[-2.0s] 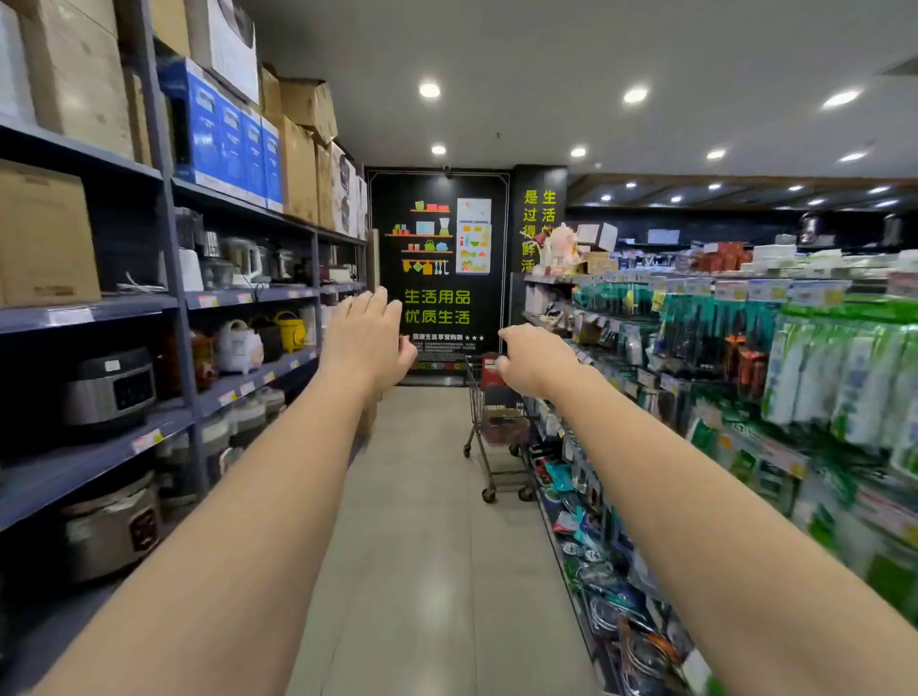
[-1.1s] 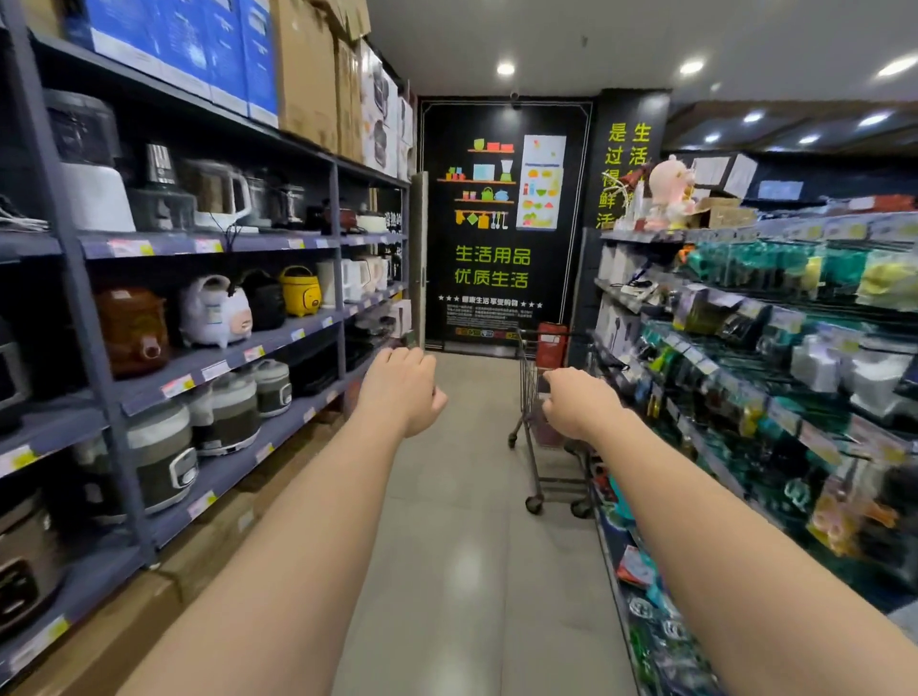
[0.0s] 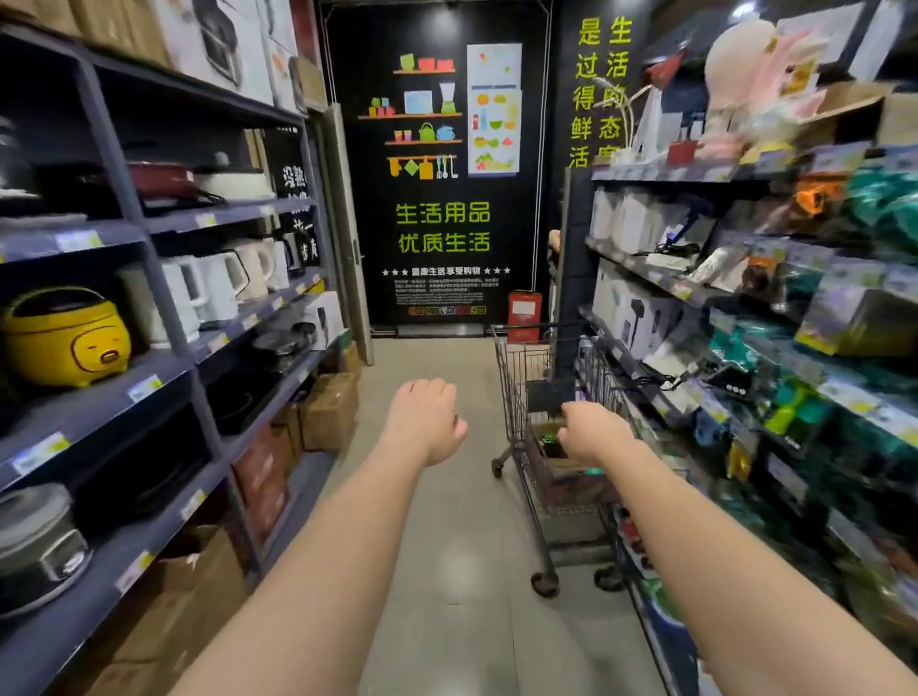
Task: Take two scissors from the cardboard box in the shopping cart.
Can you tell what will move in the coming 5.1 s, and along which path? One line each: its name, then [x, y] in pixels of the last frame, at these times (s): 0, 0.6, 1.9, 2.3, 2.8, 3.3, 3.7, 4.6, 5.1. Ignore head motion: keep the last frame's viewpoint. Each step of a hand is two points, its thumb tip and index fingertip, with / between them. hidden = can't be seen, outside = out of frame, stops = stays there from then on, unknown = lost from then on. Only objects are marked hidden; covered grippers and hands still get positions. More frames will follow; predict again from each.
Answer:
left hand: [459, 414]/[448, 394] [468, 380]/[464, 374] [538, 376]/[541, 377] [543, 391]/[547, 394] [538, 409]/[541, 413] [542, 412]/[550, 413] [556, 426]/[561, 427] [562, 443]/[569, 428] [560, 430]/[560, 430]
right hand: [564, 428]/[566, 414] [523, 402]/[529, 401] [558, 404]/[564, 412] [558, 420]/[560, 428] [552, 438]/[566, 445] [562, 432]/[566, 436] [571, 446]/[578, 458] [570, 454]/[573, 453] [568, 448]/[569, 454]

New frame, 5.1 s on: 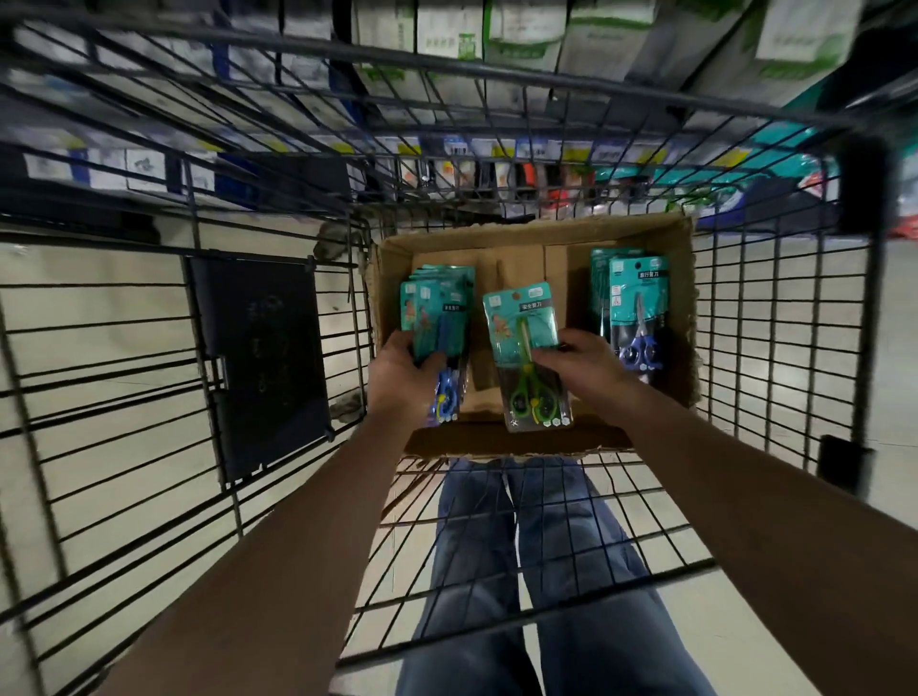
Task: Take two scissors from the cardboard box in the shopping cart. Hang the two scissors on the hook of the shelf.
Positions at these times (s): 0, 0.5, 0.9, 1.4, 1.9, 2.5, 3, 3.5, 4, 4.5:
green scissors in teal pack: [526, 357] [560, 369] [638, 482] hidden hidden hidden hidden hidden hidden hidden
blue scissors in teal pack: [436, 350] [450, 362] [470, 477] hidden hidden hidden hidden hidden hidden hidden
left hand: [436, 351]/[418, 340] [441, 361]/[429, 346] [458, 472]/[441, 433] unknown
right hand: [531, 352]/[532, 344] [570, 377]/[575, 354] [657, 520]/[665, 486] unknown

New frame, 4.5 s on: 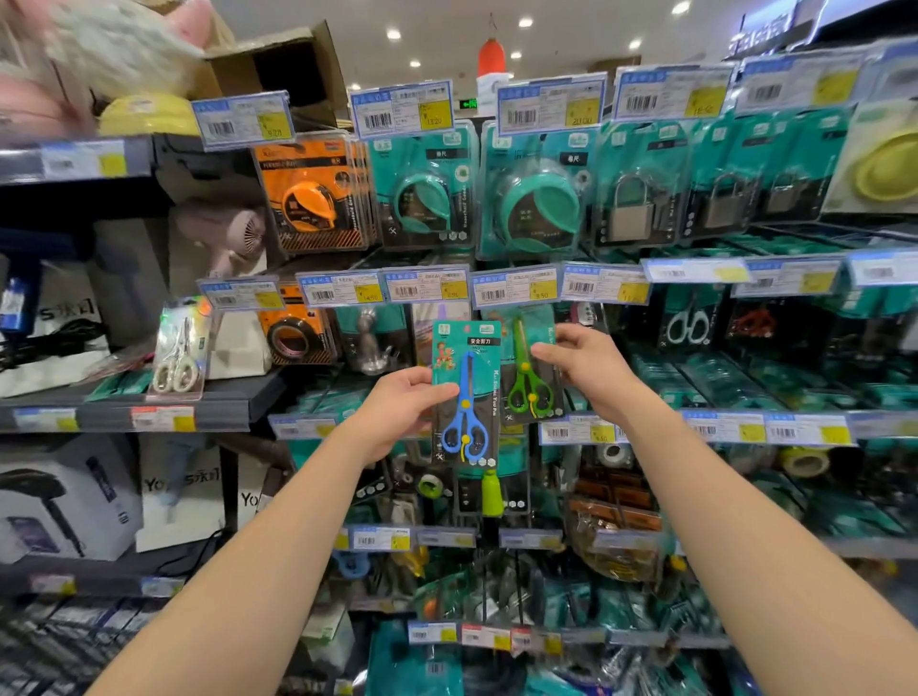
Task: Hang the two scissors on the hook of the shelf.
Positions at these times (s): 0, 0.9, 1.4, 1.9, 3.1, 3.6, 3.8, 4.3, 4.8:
blue scissors in teal pack: [466, 395] [460, 388] [469, 390] [499, 373] [516, 356] [519, 361] [521, 362] [515, 361] [513, 356]
left hand: [458, 388]/[457, 387] [450, 385]/[451, 382] [460, 382]/[459, 381] [491, 358]/[489, 358] [510, 361]/[488, 385] [511, 363]/[485, 389] [513, 365]/[487, 391] [505, 363]/[477, 391] [504, 363]/[475, 386]
right hand: [535, 347]/[536, 336] [531, 341]/[529, 333] [519, 315]/[538, 309] [507, 362]/[518, 357] [528, 360]/[542, 369] [529, 358]/[542, 365] [533, 363]/[538, 367] [524, 325]/[527, 348] [524, 306]/[521, 309]

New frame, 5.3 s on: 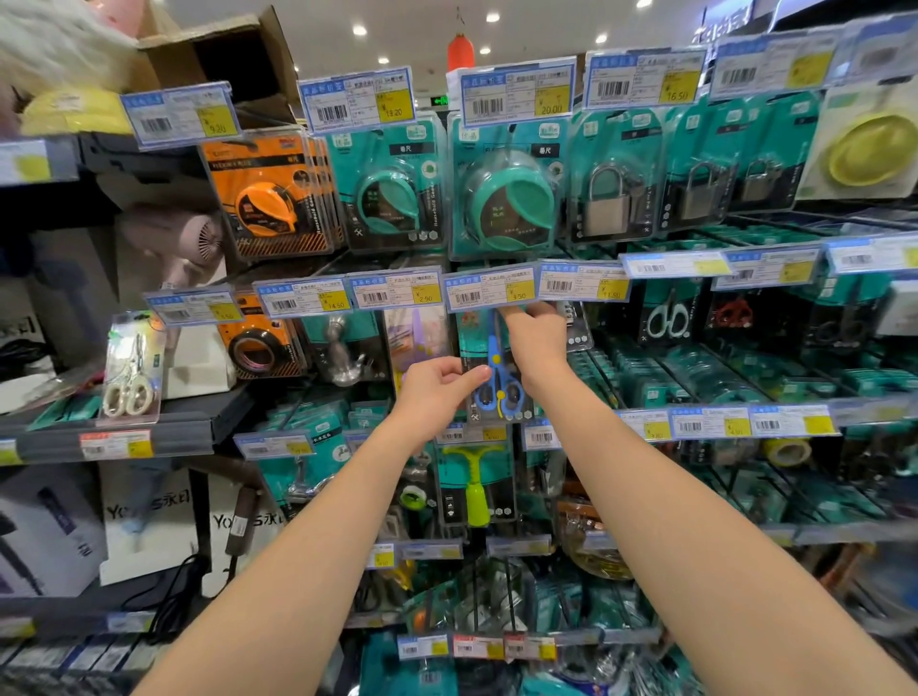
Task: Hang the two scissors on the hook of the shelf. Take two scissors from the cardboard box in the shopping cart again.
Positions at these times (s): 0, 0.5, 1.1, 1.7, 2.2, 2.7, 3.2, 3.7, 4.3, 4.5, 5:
blue scissors in teal pack: [495, 362] [492, 348] [484, 339] stops
left hand: [485, 366]/[460, 393] [486, 354]/[456, 348] [471, 390]/[463, 368] [388, 491]/[383, 456] outside outside outside outside outside outside outside
right hand: [500, 304]/[499, 318] [499, 359]/[510, 348] [507, 363]/[523, 358] [457, 495]/[448, 456] outside outside outside outside outside outside outside

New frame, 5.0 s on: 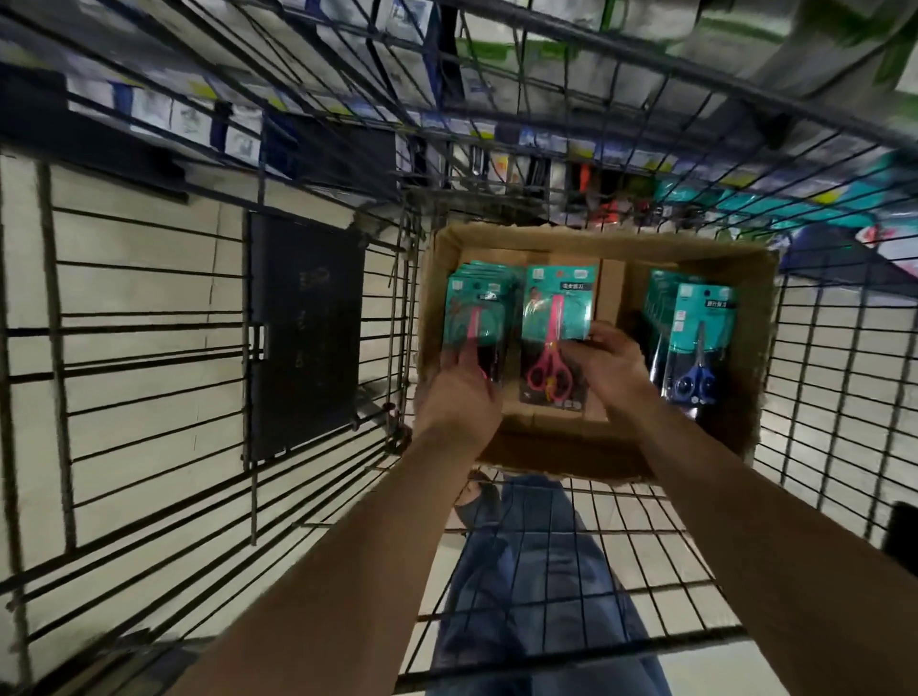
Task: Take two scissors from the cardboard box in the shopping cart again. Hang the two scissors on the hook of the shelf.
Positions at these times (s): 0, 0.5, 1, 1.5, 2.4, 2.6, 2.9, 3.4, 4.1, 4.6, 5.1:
pink scissors in teal pack: [555, 339] [559, 347] [561, 360] [579, 382] hidden hidden hidden hidden hidden hidden hidden
pink scissors in teal pack: [473, 333] [489, 330] [497, 344] [497, 398] hidden hidden hidden hidden hidden hidden hidden
left hand: [495, 375]/[472, 340] [496, 362]/[466, 327] [500, 353]/[479, 342] [502, 413]/[493, 394] unknown
right hand: [557, 342]/[559, 334] [560, 355]/[562, 344] [560, 364]/[558, 354] [597, 411]/[593, 392] unknown

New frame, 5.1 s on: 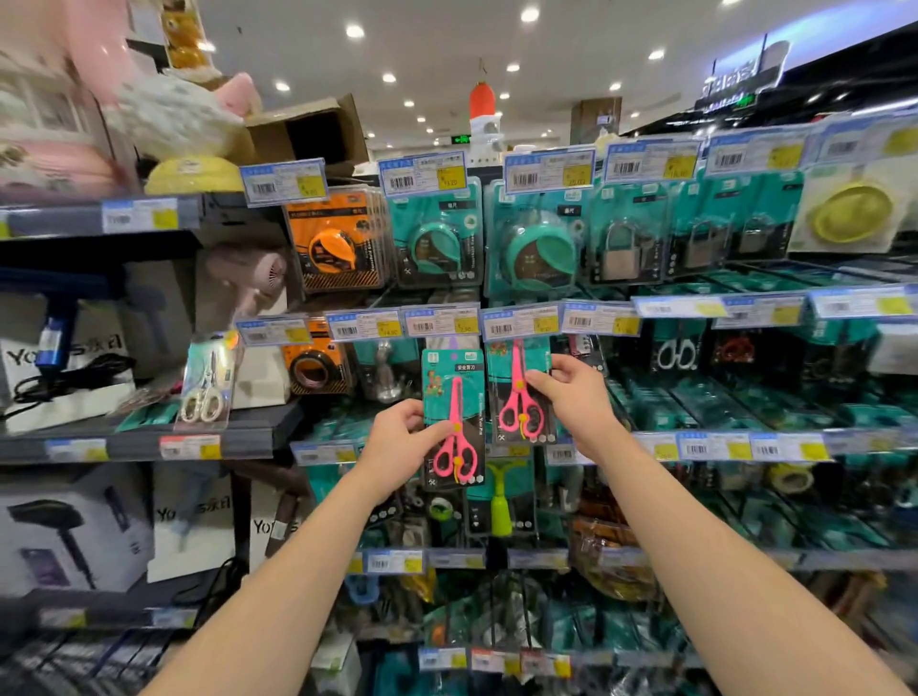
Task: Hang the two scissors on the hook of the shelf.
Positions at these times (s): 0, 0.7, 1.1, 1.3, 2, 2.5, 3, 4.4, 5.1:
pink scissors in teal pack: [455, 416] [456, 417] [456, 422] [458, 423] [457, 417] [485, 427] [490, 419] [446, 430] [448, 431]
left hand: [452, 423]/[445, 415] [454, 423]/[449, 413] [453, 425]/[448, 417] [454, 427]/[450, 417] [455, 424]/[452, 415] [477, 436]/[476, 422] [485, 427]/[481, 414] [441, 439]/[440, 428] [444, 440]/[442, 430]
right hand: [522, 371]/[530, 363] [520, 373]/[523, 368] [523, 371]/[526, 364] [529, 372]/[530, 367] [526, 372]/[527, 371] [520, 387]/[522, 383] [515, 336]/[513, 349] [528, 335]/[525, 341] [520, 335]/[530, 355]

